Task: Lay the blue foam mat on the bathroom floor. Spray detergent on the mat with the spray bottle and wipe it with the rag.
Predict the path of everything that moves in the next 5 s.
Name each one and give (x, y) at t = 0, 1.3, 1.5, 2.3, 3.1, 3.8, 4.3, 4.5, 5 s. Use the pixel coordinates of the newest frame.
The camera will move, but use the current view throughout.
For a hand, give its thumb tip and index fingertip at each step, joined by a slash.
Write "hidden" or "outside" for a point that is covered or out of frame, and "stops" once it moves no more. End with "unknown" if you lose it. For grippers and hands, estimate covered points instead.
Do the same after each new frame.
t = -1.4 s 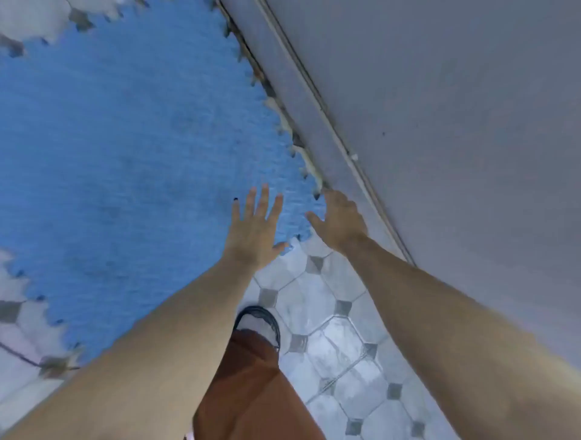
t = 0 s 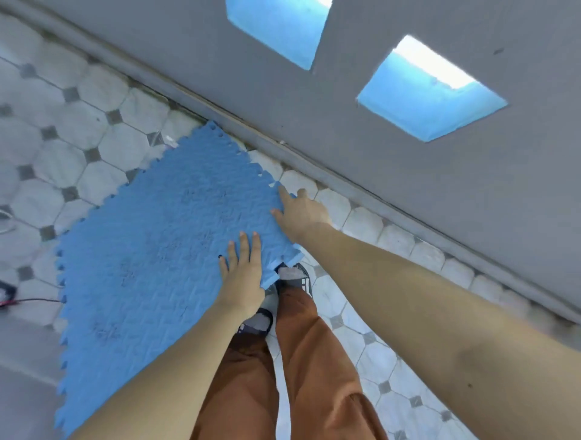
blue foam mat: (168, 249) (483, 439) outside outside (475, 409) (477, 396) stops
left hand: (253, 281)/(251, 231) outside outside outside (474, 391)/(490, 384) (544, 430)/outside unknown
right hand: (277, 208)/(282, 187) outside outside outside outside outside unknown

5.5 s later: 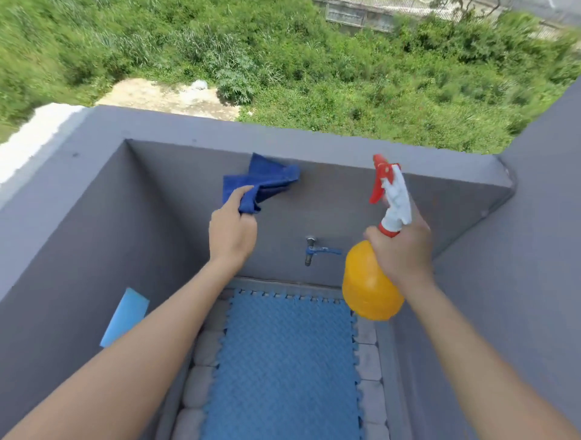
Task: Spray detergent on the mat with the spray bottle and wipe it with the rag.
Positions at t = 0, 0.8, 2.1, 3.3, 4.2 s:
orange spray bottle: (377, 263) (297, 394) (296, 415) outside outside
dark blue rag: (259, 183) (231, 376) (231, 398) (238, 382) (218, 407)
left hand: (242, 208)/(256, 188) (222, 374)/(227, 356) (245, 414)/(244, 394) (249, 391)/(251, 368) (230, 412)/(230, 387)
right hand: (372, 231)/(384, 184) (292, 351)/(292, 343) (274, 368)/(277, 376) (318, 391)/(325, 403) (273, 439)/outside

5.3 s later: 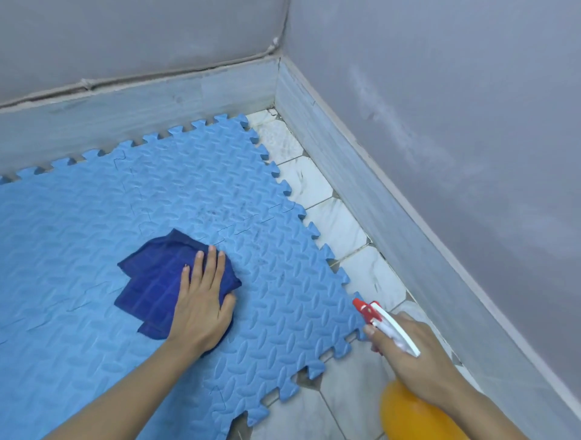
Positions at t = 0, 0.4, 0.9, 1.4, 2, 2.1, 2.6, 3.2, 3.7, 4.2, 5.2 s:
orange spray bottle: (410, 399) (410, 415) (429, 386) (418, 295) (415, 287) stops
dark blue rag: (174, 284) (207, 265) (207, 268) (204, 268) (213, 269) (215, 272) (225, 167) (232, 160) (171, 255) (145, 182) (40, 258)
left hand: (228, 290)/(218, 251) (259, 277)/(248, 241) (259, 277)/(247, 240) (259, 279)/(247, 243) (266, 295)/(249, 247) (255, 295)/(242, 257) (254, 167)/(240, 146) (261, 158)/(255, 143) (212, 291)/(203, 255) (185, 174)/(167, 156) (85, 255)/(75, 231)
right hand: (363, 324)/(377, 343) (366, 332)/(379, 350) (410, 313)/(412, 327) (462, 289)/(488, 251) (279, 229)/(286, 199) (283, 238)/(286, 215) (289, 237)/(284, 218) (289, 239)/(284, 220) (290, 237)/(286, 218) (261, 200)/(263, 180) (262, 200)/(264, 182)

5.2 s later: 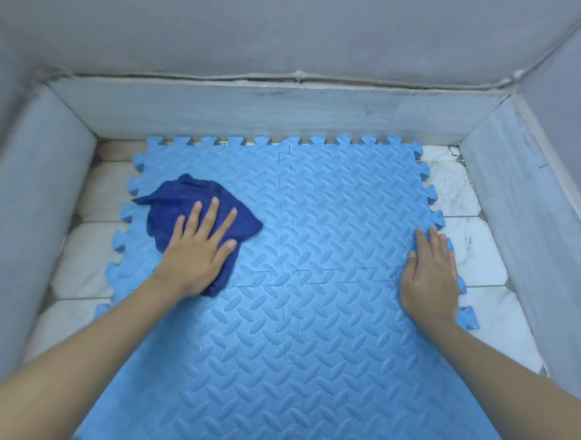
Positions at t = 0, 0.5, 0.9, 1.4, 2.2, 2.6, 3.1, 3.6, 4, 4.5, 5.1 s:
dark blue rag: (195, 225) (185, 193) (216, 284) (198, 185) (306, 272) (365, 380) (373, 305) (217, 268) (284, 307) (232, 288) hidden
left hand: (229, 239)/(227, 209) (233, 180)/(227, 157) (253, 315)/(261, 279) (235, 177)/(231, 154) (327, 277)/(331, 242) outside/(413, 417) (405, 360)/(407, 317) (235, 266)/(223, 236) (301, 328)/(309, 293) (269, 328)/(266, 288) outside
right hand: (416, 255)/(423, 232) (410, 253)/(420, 231) (410, 255)/(418, 232) (413, 251)/(419, 229) (413, 266)/(415, 244) (455, 361)/(452, 325) (460, 349)/(452, 315) (447, 346)/(450, 315) (340, 299)/(348, 267) (342, 275)/(354, 239) unknown

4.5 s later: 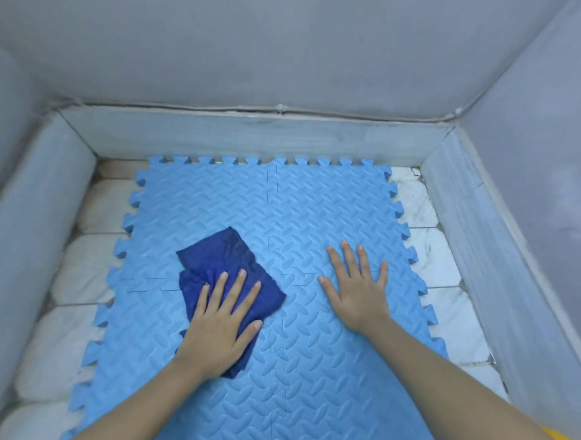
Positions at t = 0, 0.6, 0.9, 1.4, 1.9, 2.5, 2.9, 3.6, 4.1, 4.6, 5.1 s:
dark blue rag: (227, 290) hidden hidden hidden hidden hidden hidden (306, 218) (189, 186) (345, 189) (305, 247)
left hand: (259, 325)/(256, 292) outside outside outside outside outside (202, 83)/(163, 14) (342, 229)/(323, 196) (195, 184)/(176, 169) (351, 194)/(350, 173) (307, 271)/(317, 239)
right hand: (323, 278)/(333, 247) outside outside outside outside outside outside (364, 258)/(381, 234) stops

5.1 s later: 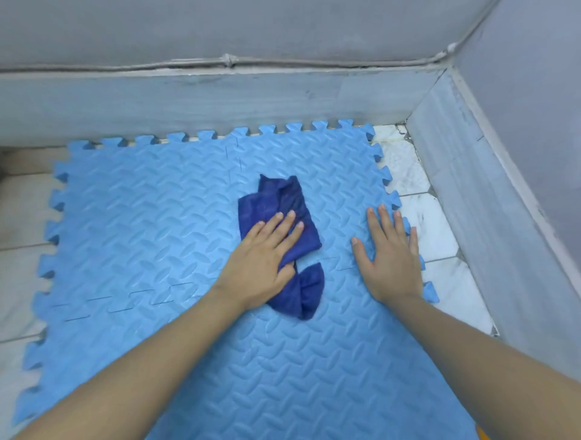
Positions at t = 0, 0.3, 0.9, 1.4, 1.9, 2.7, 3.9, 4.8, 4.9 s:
dark blue rag: (281, 240) (72, 343) (171, 393) (326, 364) (334, 352) (353, 344) (403, 417) outside outside
left hand: (289, 264)/(297, 224) (67, 371)/(75, 312) (198, 363)/(194, 311) (343, 370)/(364, 326) (325, 419)/(363, 370) (360, 358)/(374, 313) (378, 368)/(427, 368) outside outside
right hand: (358, 239)/(373, 210) (357, 240)/(372, 213) (360, 312)/(372, 275) (421, 369)/(435, 333) (432, 377)/(438, 339) (431, 376)/(435, 338) outside/(481, 428) outside outside

